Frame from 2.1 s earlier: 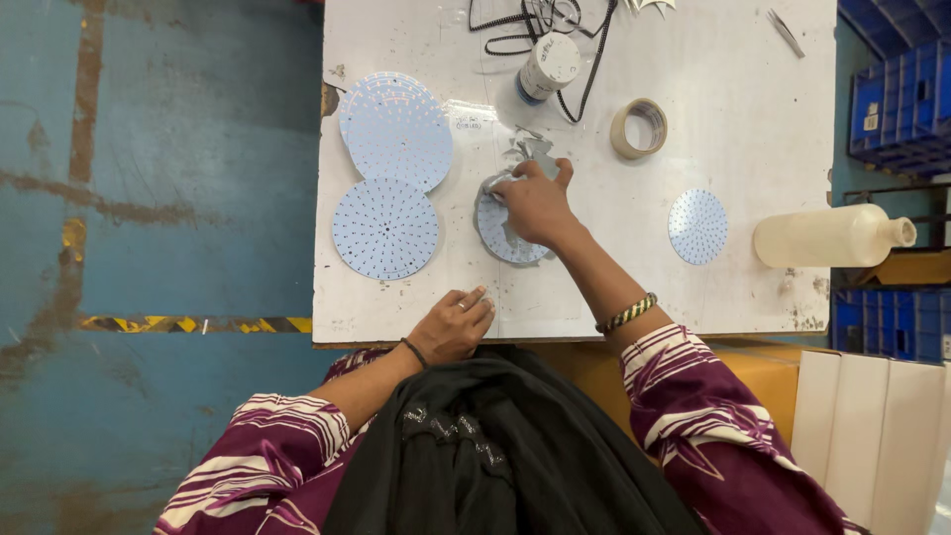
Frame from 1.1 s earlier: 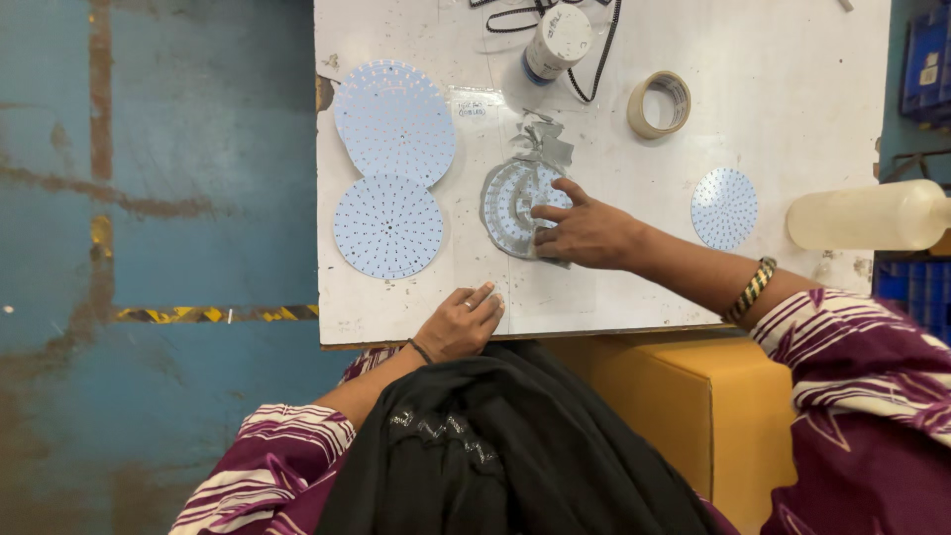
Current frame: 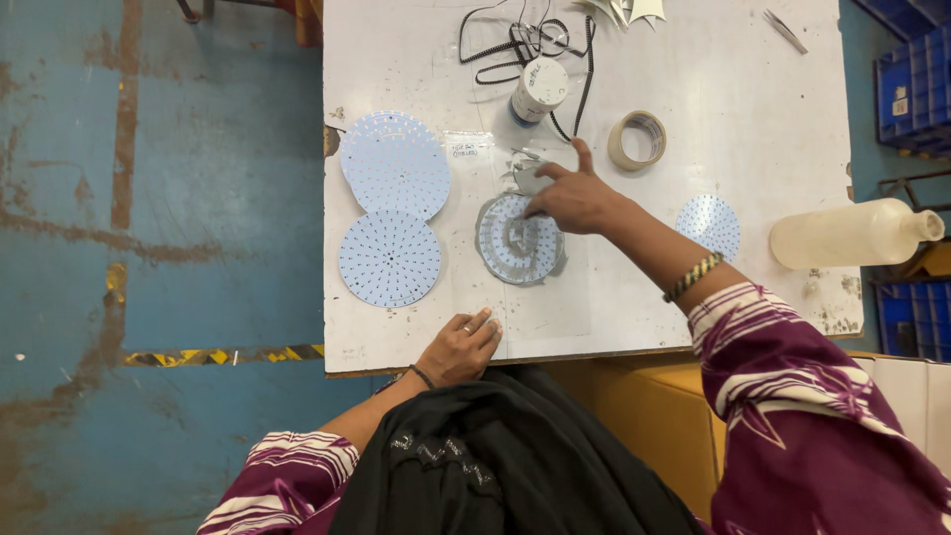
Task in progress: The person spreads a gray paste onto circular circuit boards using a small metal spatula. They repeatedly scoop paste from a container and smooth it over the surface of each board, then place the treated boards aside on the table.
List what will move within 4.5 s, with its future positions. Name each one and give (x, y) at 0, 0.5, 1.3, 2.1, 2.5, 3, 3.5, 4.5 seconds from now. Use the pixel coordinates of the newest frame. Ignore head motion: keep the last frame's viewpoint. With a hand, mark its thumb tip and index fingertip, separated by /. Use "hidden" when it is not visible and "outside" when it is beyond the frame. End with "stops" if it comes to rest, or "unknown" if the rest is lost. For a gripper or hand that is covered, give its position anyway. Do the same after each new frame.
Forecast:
small metal spatula: (529, 217) (528, 181) (485, 238) (531, 180) (510, 203) (541, 267) (520, 204) (521, 265)
right hand: (546, 213)/(531, 221) (544, 192)/(529, 186) (509, 240)/(490, 241) (561, 194)/(532, 183) (539, 209)/(512, 207) (561, 276)/(546, 280) (538, 211)/(520, 215) (542, 272)/(522, 267)

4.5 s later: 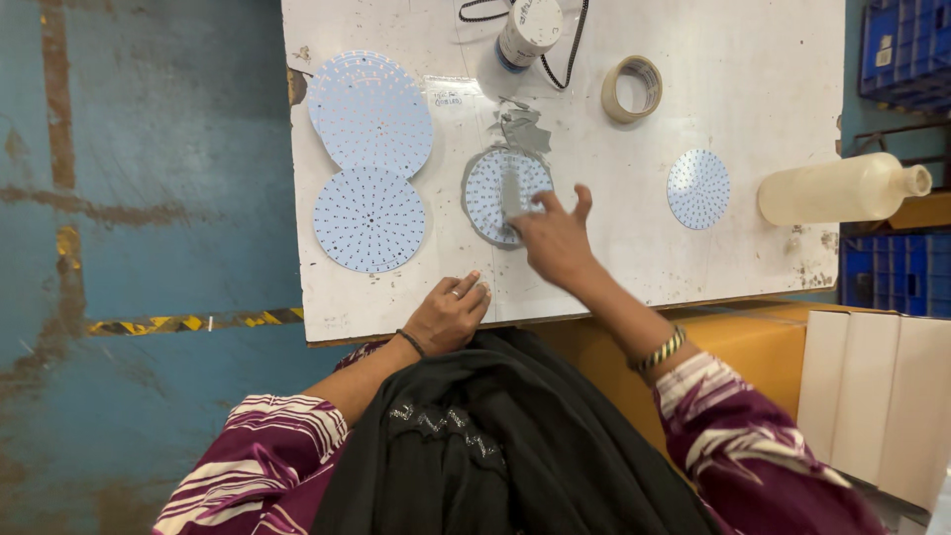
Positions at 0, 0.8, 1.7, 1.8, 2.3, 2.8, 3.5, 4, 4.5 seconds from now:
small metal spatula: (513, 224) (505, 214) (540, 216) (543, 227) (536, 89) (552, 72) stops
clear plastic stencil sheet: (507, 193) (507, 193) (507, 193) (507, 193) (507, 193) (507, 188) (560, 165) (576, 137) (588, 111)
roll of beige tape: (632, 89) (632, 89) (632, 89) (632, 89) (632, 89) (632, 89) (632, 89) (671, 23) hidden
left hand: (475, 312)/(484, 292) (475, 312)/(483, 292) (469, 314)/(479, 293) (469, 314)/(480, 291) (473, 314)/(479, 294) (473, 309)/(482, 292) (518, 231)/(526, 221) (509, 241)/(520, 227) (536, 165)/(540, 156)
right hand: (534, 231)/(514, 227) (526, 213)/(502, 216) (556, 222)/(534, 218) (559, 238)/(537, 230) (539, 98)/(530, 46) (627, 150)/(663, 114) (572, 214)/(573, 200) (631, 52)/(658, 23) (490, 313)/(482, 300)

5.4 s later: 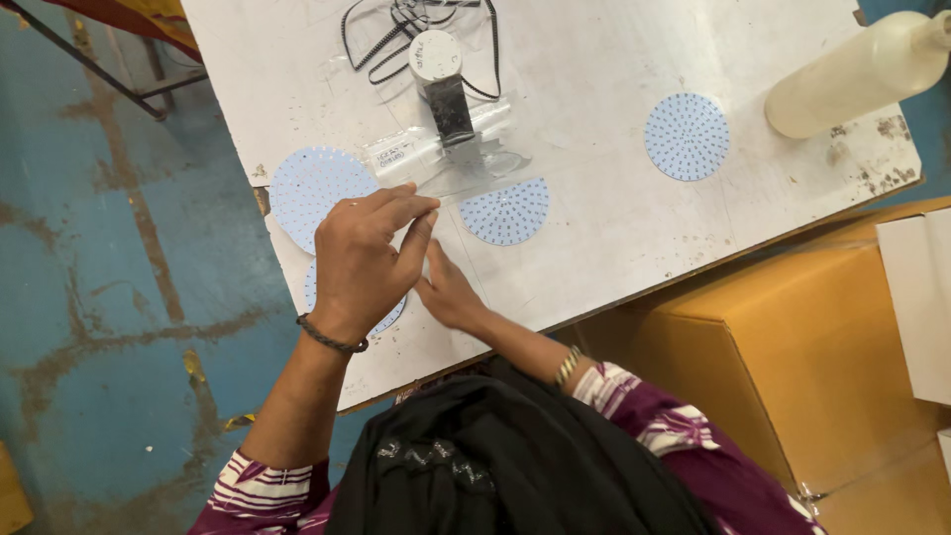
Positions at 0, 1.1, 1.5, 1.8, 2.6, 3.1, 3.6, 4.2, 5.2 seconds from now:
clear plastic stencil sheet: (470, 172) (470, 187) (474, 204) (512, 174) (485, 210) (485, 209) (487, 208) stops
round pale blue circuit board: hidden hidden hidden hidden (508, 242) (502, 231) (505, 223) (498, 216) (497, 215)
round circuit board with dark dots: (354, 294) (354, 294) (354, 294) (399, 297) (340, 229) stops
left hand: (429, 217)/(433, 206) (440, 284)/(446, 275) (480, 295)/(490, 279) (488, 200)/(484, 195) (473, 299)/(482, 295) (481, 317)/(487, 306) (486, 325)/(492, 302) (489, 329)/(493, 309) (493, 331)/(495, 309)
right hand: (411, 274)/(419, 237) (571, 146)/(573, 122) (449, 312)/(436, 282) (437, 362)/(415, 314) (545, 272)/(548, 236) (534, 265)/(546, 233) (549, 255)/(562, 209) (547, 247)/(551, 204) (545, 243)/(549, 200)

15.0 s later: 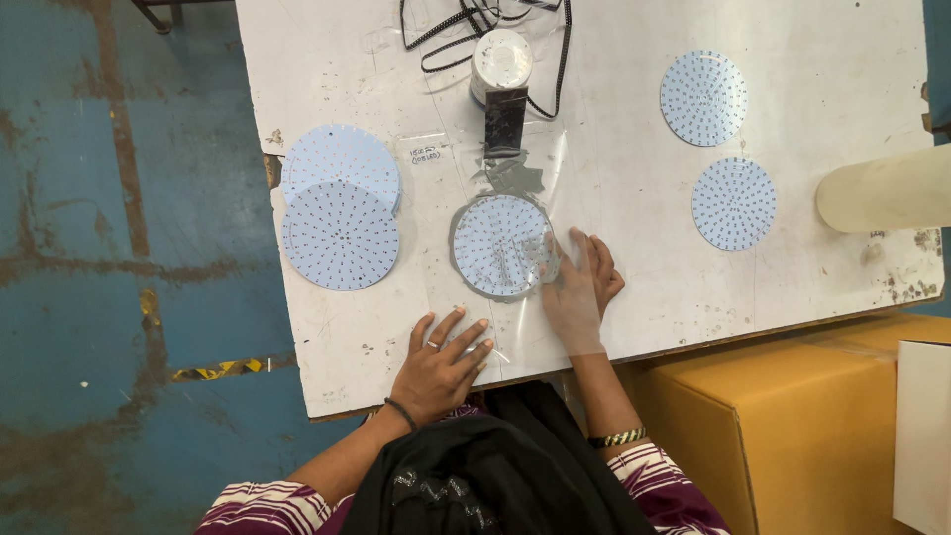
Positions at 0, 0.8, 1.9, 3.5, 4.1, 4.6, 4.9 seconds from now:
small metal spatula: (504, 122) (504, 122) (504, 122) hidden (517, 249) (560, 256) (568, 253)
left hand: (479, 365)/(488, 343) (480, 366)/(488, 344) (482, 365)/(490, 345) (490, 348)/(496, 330) (496, 351)/(503, 333) (498, 362)/(504, 343) (497, 364)/(504, 345)
right hand: (545, 272)/(555, 247) (549, 283)/(554, 246) (553, 279)/(556, 242) (529, 215)/(500, 204) (537, 261)/(526, 259) (574, 247)/(566, 245) (583, 245)/(572, 244)

